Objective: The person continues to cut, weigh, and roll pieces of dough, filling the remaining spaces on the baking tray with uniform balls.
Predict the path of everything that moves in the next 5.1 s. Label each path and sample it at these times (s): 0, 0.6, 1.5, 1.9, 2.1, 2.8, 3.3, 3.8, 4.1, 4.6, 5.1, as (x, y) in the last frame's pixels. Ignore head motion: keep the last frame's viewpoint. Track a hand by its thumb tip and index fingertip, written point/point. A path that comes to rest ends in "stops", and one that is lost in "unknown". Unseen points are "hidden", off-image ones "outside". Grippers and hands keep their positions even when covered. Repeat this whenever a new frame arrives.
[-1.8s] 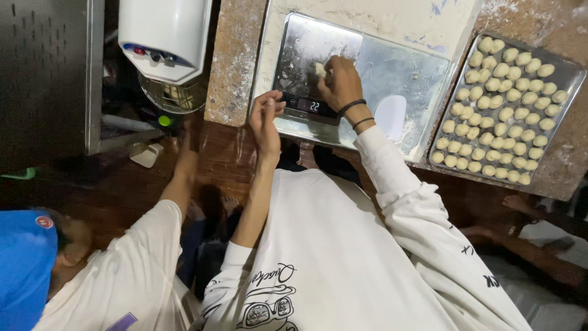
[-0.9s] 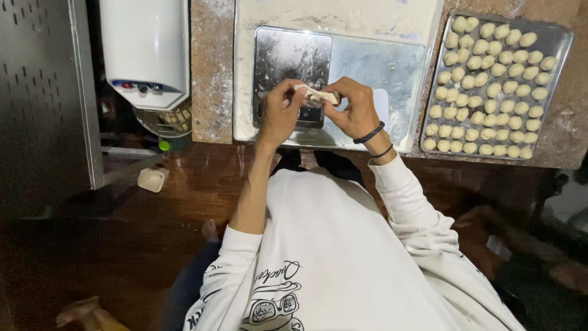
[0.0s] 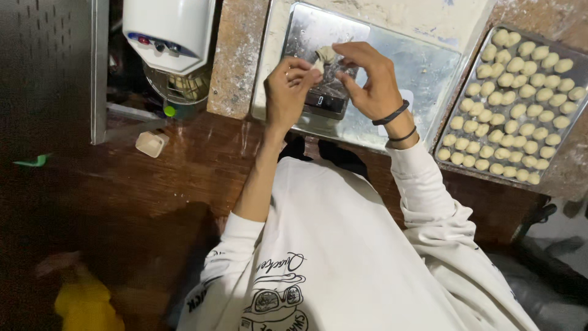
dough piece: (322, 59) (332, 56) hidden hidden hidden hidden (349, 123) (346, 88) (324, 63) (330, 64) (330, 64)
small dough scrap: hidden (405, 72) (408, 50) stops
left hand: (318, 79)/(312, 73) (330, 62)/(321, 46) (361, 93)/(363, 70) (323, 117)/(351, 65) (348, 97)/(386, 78) (375, 124)/(424, 87) (278, 78)/(343, 41) (246, 68)/(276, 37) (215, 105)/(244, 83) (211, 98)/(238, 82) (214, 98)/(235, 82)
right hand: (337, 74)/(333, 53) (406, 74)/(409, 77) (381, 92)/(381, 67) (363, 137)/(359, 76) (390, 122)/(418, 55) (340, 168)/(343, 85) (343, 137)/(346, 87) (337, 100)/(342, 82) (326, 72)/(324, 65) (431, 20)/(431, 17) (382, 36)/(383, 29)

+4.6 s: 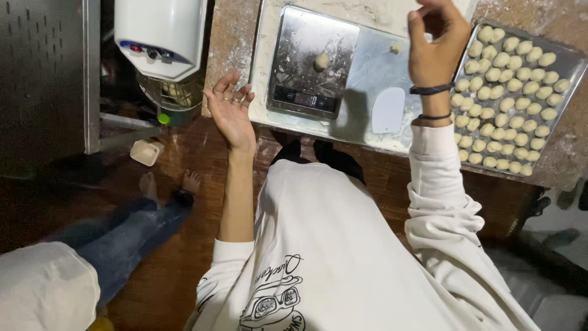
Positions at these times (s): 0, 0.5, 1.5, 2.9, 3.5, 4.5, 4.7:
dough piece: (321, 62) (321, 62) (429, 69) (558, 59) (584, 64) stops
white plastic dough scraper: (388, 110) (388, 110) (388, 110) (388, 110) (388, 107) (370, 92) (370, 92)
left hand: (206, 98)/(231, 82) (208, 98)/(229, 83) (291, 80)/(301, 75) (440, 131)/(436, 129) (411, 126)/(393, 102) (452, 168)/(459, 160) (463, 164)/(466, 156)
right hand: (416, 16)/(417, 13) (371, 33)/(371, 26) (409, 83)/(422, 68) (550, 67)/(565, 56) (559, 109)/(578, 99) (476, 169)/(479, 162) (492, 154)/(500, 148)

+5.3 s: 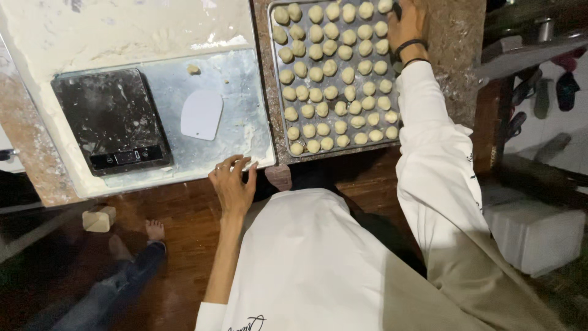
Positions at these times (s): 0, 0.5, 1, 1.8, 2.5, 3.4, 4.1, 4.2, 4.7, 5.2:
dough piece: (385, 5) (385, 1) (383, 3) (225, 113) (157, 142) (211, 101) (326, 42) (338, 35) (390, 8) (394, 3)
white plastic dough scraper: (201, 115) (201, 115) (201, 115) (201, 115) (199, 113) (189, 113) stops
left hand: (255, 170)/(252, 165) (252, 147)/(245, 140) (265, 131)/(262, 124) (236, 114)/(233, 106) (169, 147)/(162, 139) (214, 107)/(209, 93) (302, 103)/(301, 98) (300, 103)/(299, 98) (298, 93)/(299, 91) (297, 91)/(298, 89)
right hand: (391, 13)/(396, 5) (383, 11)/outside (388, 14)/(382, 1) (232, 119)/(226, 109) (200, 142)/(202, 100) (214, 115)/(205, 94) (400, 1)/(410, 4) unknown

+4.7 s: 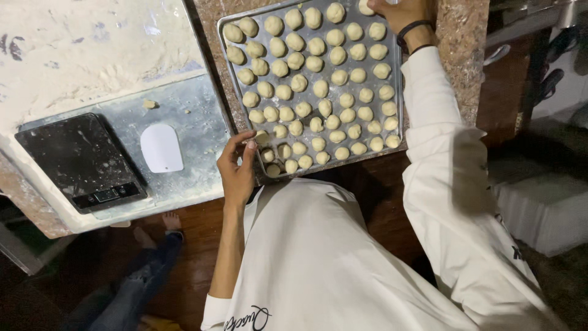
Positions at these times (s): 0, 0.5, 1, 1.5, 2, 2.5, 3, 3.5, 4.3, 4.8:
left hand: (251, 147)/(254, 140) (250, 144)/(254, 137) (250, 153)/(254, 145) (247, 158)/(252, 150) (246, 160)/(251, 152) (246, 165)/(251, 157) (243, 170)/(246, 161) stops
right hand: (372, 8)/outside outside (372, 5)/outside outside outside outside (377, 2)/outside outside (374, 2)/outside (342, 12)/outside

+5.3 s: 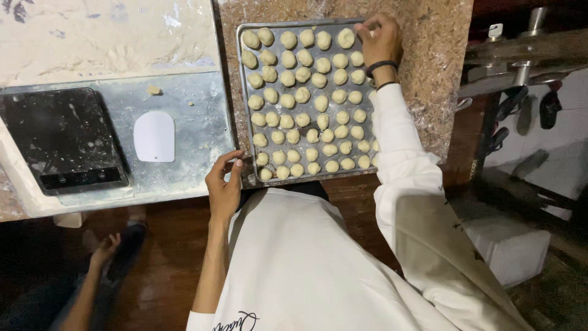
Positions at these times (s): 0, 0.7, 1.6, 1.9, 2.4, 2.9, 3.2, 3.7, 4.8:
right hand: (355, 35)/(368, 35) (343, 50)/(366, 46) (343, 35)/(363, 35) (349, 32)/(367, 36) (349, 47)/(367, 49) (353, 41)/(370, 47) (346, 41)/(366, 45) (344, 38)/(363, 43) (331, 44)/(341, 44)

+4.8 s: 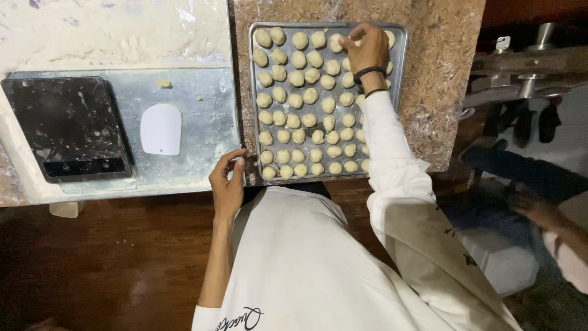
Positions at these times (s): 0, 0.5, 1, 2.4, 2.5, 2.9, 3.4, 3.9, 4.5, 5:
right hand: (340, 45)/(351, 45) (341, 46)/(359, 47) (334, 52)/(357, 49) (341, 39)/(359, 44) (341, 37)/(357, 42) (341, 46)/(361, 44) (333, 49)/(354, 51) (329, 34)/(346, 39) (320, 43)/(339, 45) (316, 36)/(334, 42)

